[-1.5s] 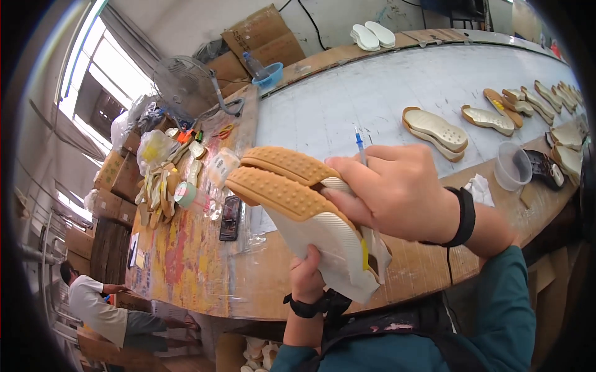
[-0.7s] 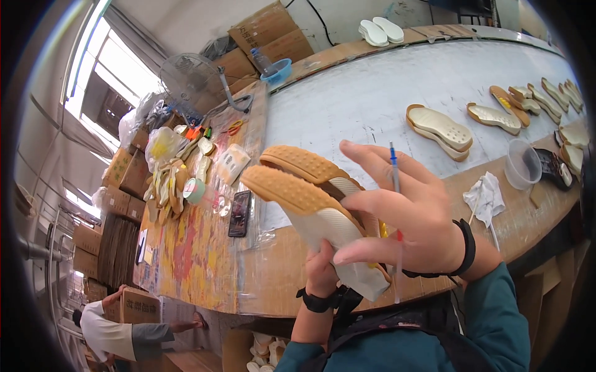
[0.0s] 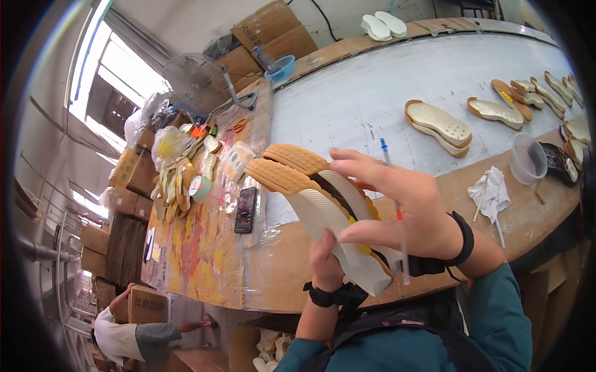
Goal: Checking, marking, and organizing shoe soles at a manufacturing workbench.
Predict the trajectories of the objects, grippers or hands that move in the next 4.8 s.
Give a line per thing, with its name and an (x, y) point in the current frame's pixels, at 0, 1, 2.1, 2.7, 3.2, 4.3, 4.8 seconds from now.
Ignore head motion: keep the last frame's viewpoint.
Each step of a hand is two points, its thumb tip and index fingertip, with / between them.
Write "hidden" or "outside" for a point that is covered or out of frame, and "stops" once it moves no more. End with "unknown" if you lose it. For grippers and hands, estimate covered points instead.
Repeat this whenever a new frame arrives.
stack of white and tan shoe soles: (319, 210) (304, 252) (339, 259) (340, 253) (324, 266) (359, 227) (322, 245)
left hand: (326, 229)/(336, 203) (289, 255)/(298, 244) (329, 283)/(339, 263) (315, 299)/(295, 279) (316, 292)/(302, 274) (364, 284)/(320, 237) (365, 280)/(306, 246)
right hand: (348, 237)/(345, 172) (348, 228)/(344, 223) (392, 217)/(369, 216) (386, 227)/(374, 226) (378, 271)/(366, 236) (389, 245)/(387, 213) (393, 237)/(389, 214)

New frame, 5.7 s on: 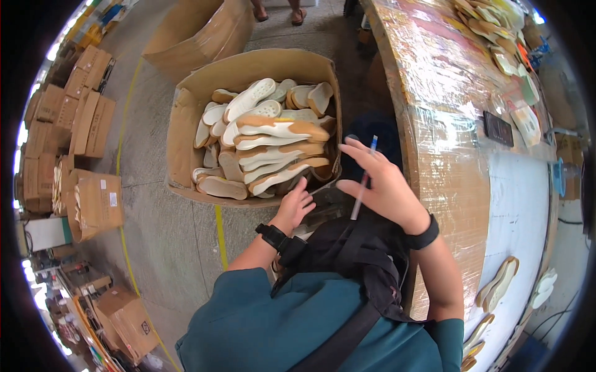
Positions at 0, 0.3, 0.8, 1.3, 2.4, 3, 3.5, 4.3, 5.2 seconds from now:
thin blue-tipped marking pen: (363, 181) (440, 229) hidden hidden (481, 315) (478, 311) (449, 323) (473, 313) hidden
pair of white and tan shoe soles: (498, 283) (498, 283) (498, 283) (499, 259) (492, 254) (507, 273) (502, 267) (494, 301) (502, 311)
white and tan shoe sole: (479, 332) (479, 332) (479, 332) (479, 332) (479, 332) (479, 332) (479, 332) (479, 332) (507, 291)
left hand: (301, 178)/(307, 181) (290, 168)/(283, 156) (274, 159)/(262, 146) (355, 124)/(355, 108) (494, 238)/(494, 243) (489, 238)/(493, 245) (476, 250)/(477, 252) (454, 269)/(458, 265) (484, 281)/(488, 270)
right hand: (349, 184)/(351, 147) (421, 221)/(425, 198) (473, 287)/(477, 278) (491, 274)/(493, 271) (475, 295)/(507, 294) (476, 295)/(503, 286) (444, 310)/(471, 292) (492, 297)/(495, 291) (488, 303)/(489, 299)

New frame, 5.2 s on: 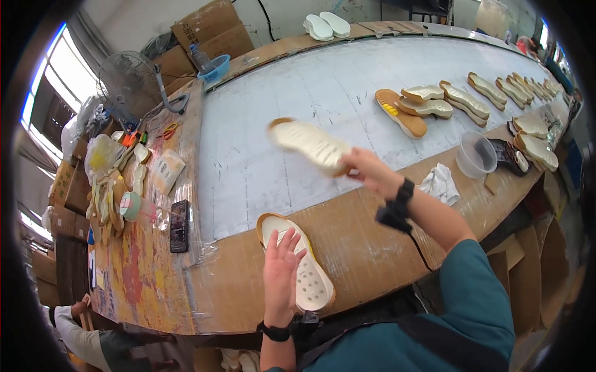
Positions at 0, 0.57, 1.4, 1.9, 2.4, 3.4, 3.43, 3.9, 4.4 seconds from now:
thin blue-tipped marking pen: hidden hidden (355, 288) (360, 295) (340, 278) hidden hidden hidden hidden
pair of white and tan shoe soles: (300, 263) (300, 263) (300, 263) (300, 263) (300, 263) (300, 263) (300, 263) (300, 263) (273, 295)
white and tan shoe sole: (312, 145) (250, 254) (249, 276) (256, 278) (266, 268) (294, 235) (296, 234) (319, 237) (279, 271)
white and tan shoe sole: (399, 113) (390, 109) (263, 261) (283, 269) (294, 259) (311, 237) (313, 236) (343, 234) hidden
left hand: (286, 253)/(282, 232) (244, 260)/(256, 246) (255, 274)/(264, 246) (260, 272)/(270, 251) (262, 255)/(274, 234) (320, 283)/(284, 240) (315, 280)/(283, 239) (322, 295)/(301, 252) (262, 274)/(266, 259)
right hand: (340, 161)/(338, 157) (396, 127)/(421, 111) (338, 308)/(314, 267) (342, 316)/(316, 267) (308, 301)/(335, 219) (345, 251)/(334, 226) (345, 250)/(333, 227) (343, 276)/(333, 236) (323, 274)/(309, 241)

